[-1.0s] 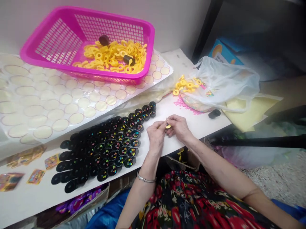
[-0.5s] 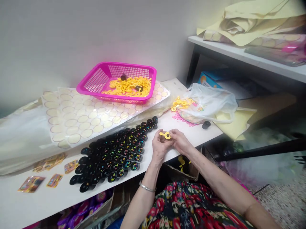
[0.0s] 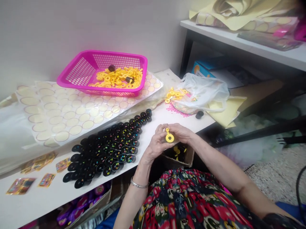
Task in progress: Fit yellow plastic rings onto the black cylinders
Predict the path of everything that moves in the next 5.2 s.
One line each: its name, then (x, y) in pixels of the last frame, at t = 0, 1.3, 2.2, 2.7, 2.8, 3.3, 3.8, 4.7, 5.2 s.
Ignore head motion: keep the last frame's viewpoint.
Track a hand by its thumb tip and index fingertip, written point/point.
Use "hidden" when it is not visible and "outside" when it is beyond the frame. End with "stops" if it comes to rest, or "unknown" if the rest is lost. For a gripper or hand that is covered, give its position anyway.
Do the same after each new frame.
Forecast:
yellow plastic ring: (169, 137) (177, 155) hidden hidden hidden hidden hidden hidden hidden
black cylinder: (149, 113) (148, 112) (162, 121) stops
left hand: (174, 146)/(174, 137) (153, 117)/(153, 115) (166, 123)/(164, 118) (166, 124)/(164, 120) stops
right hand: (165, 129)/(165, 132) (179, 161)/(175, 157) (169, 109)/(168, 111) (168, 116)/(167, 118) (168, 118)/(167, 120) (168, 118)/(166, 120) (168, 115)/(167, 117) (165, 119)/(164, 121) (165, 120)/(164, 122)

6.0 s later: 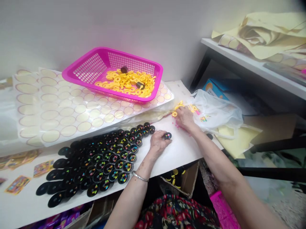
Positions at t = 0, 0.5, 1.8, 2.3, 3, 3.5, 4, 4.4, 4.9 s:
black cylinder: (167, 135) (168, 137) (171, 141) (170, 140) (168, 140) (169, 140) (169, 143) (170, 147) (175, 153)
yellow plastic ring: hidden (176, 113) (172, 138) (171, 138) (170, 138) (171, 138) (171, 141) (171, 145) (176, 150)
left hand: (170, 140)/(169, 135) (171, 143)/(169, 135) (170, 134)/(171, 136) (169, 133)/(170, 135) (168, 132)/(168, 135) (170, 139)/(169, 134) (175, 146)/(171, 140) (177, 150)/(175, 146) (179, 153)/(180, 151)
right hand: (178, 116)/(176, 115) (176, 117)/(174, 114) (171, 132)/(169, 135) (171, 130)/(170, 136) (169, 131)/(169, 136) (170, 132)/(170, 136) (178, 142)/(177, 141) (171, 140)/(169, 143) (174, 158)/(170, 147)

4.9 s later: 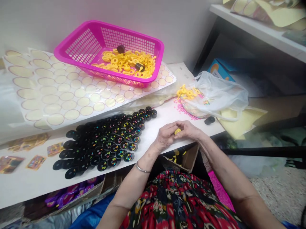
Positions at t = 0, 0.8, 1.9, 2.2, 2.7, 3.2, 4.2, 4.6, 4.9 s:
black cylinder: (153, 113) (153, 113) (163, 118) (166, 119) (167, 119) stops
left hand: (180, 134)/(180, 132) (181, 135)/(180, 133) (156, 115)/(158, 115) (166, 121)/(169, 120) (174, 123)/(170, 115) (174, 124)/(171, 117) stops
right hand: (175, 138)/(171, 129) (173, 132)/(171, 128) (186, 162)/(179, 156) (183, 158)/(177, 155) (181, 112)/(178, 112) (179, 115)/(176, 116) (171, 120)/(168, 122) (186, 103)/(185, 103) (194, 94)/(192, 91)

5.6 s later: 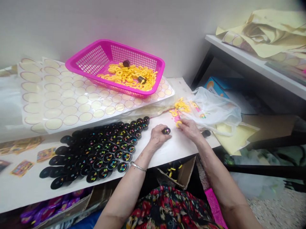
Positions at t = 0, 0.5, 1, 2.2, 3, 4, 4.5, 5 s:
yellow plastic ring: (178, 123) (175, 136) (167, 130) (167, 132) stops
left hand: (170, 136)/(168, 130) (170, 136)/(169, 130) (169, 135)/(166, 122) (167, 128)/(169, 129) (167, 127)/(168, 130) (167, 127)/(167, 132) (169, 126)/(167, 131) (166, 126)/(167, 127)
right hand: (178, 123)/(177, 126) (174, 140)/(175, 138) (167, 133)/(166, 131) (169, 130)/(167, 130) (168, 125)/(167, 131) (166, 132)/(168, 131) (166, 125)/(168, 130) (176, 131)/(175, 134)

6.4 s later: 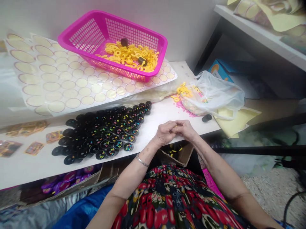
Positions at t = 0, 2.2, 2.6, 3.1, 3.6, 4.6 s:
black cylinder: (128, 147) (130, 149) (152, 149) (160, 130) (160, 131) (169, 127)
left hand: (174, 131)/(178, 131) (134, 149)/(130, 148) (152, 150)/(151, 148) (162, 133)/(161, 129) (162, 134)/(161, 129) (172, 132)/(169, 127)
right hand: (172, 130)/(171, 127) (169, 157)/(166, 148) (178, 156)/(177, 152) (193, 140)/(195, 139) (193, 120)/(189, 117) (182, 125)/(181, 125)

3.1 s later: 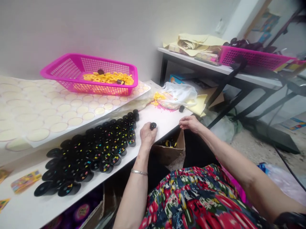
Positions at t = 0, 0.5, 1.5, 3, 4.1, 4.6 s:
black cylinder: (153, 126) (153, 127) (159, 123) stops
yellow plastic ring: hidden hidden hidden hidden (154, 103) (163, 115)
left hand: (156, 128)/(154, 126) (155, 129)/(154, 127) (163, 126)/(159, 124) stops
right hand: (179, 123)/(180, 123) (173, 112)/(170, 112) (167, 118)/(167, 119) (162, 119)/(163, 123) (156, 104)/(155, 105) (164, 111)/(164, 115)

